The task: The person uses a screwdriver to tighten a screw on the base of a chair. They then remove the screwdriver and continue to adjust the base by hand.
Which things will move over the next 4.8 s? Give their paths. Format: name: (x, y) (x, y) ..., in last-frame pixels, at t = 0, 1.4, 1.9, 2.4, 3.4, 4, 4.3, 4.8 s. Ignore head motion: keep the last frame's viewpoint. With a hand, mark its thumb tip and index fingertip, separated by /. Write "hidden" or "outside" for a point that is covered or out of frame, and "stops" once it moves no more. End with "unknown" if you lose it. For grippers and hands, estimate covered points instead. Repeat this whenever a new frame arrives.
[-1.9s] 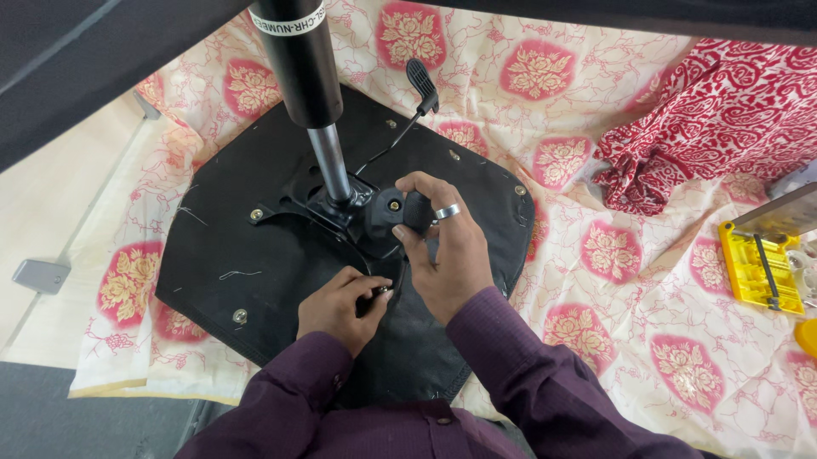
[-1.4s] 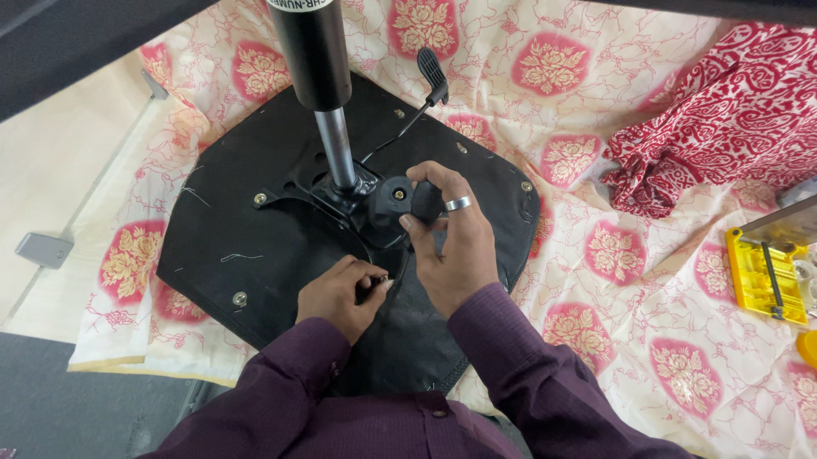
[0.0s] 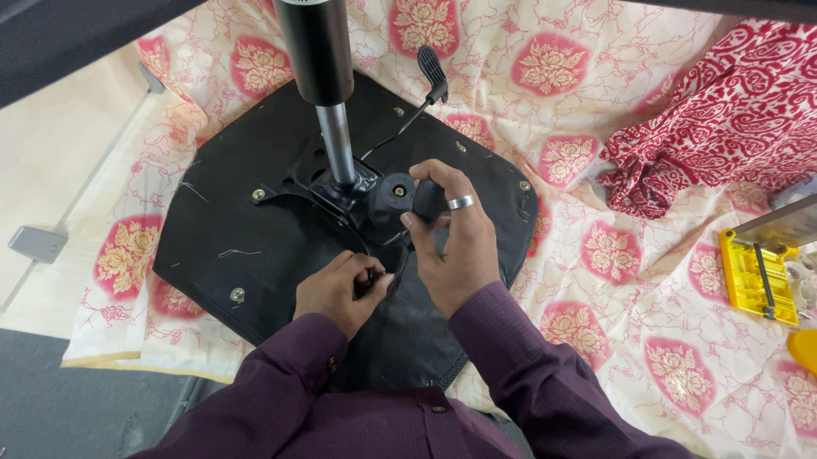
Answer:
black-handled screwdriver: (426, 205) (401, 206) (401, 197) (379, 210) (395, 201) (399, 198) stops
right hand: (407, 218)/(417, 171) (384, 221)/(380, 178) (384, 212)/(387, 165) (358, 221)/(347, 183) (386, 210)/(377, 173) (385, 203)/(379, 157) (387, 209)/(388, 162) (389, 206)/(389, 146)

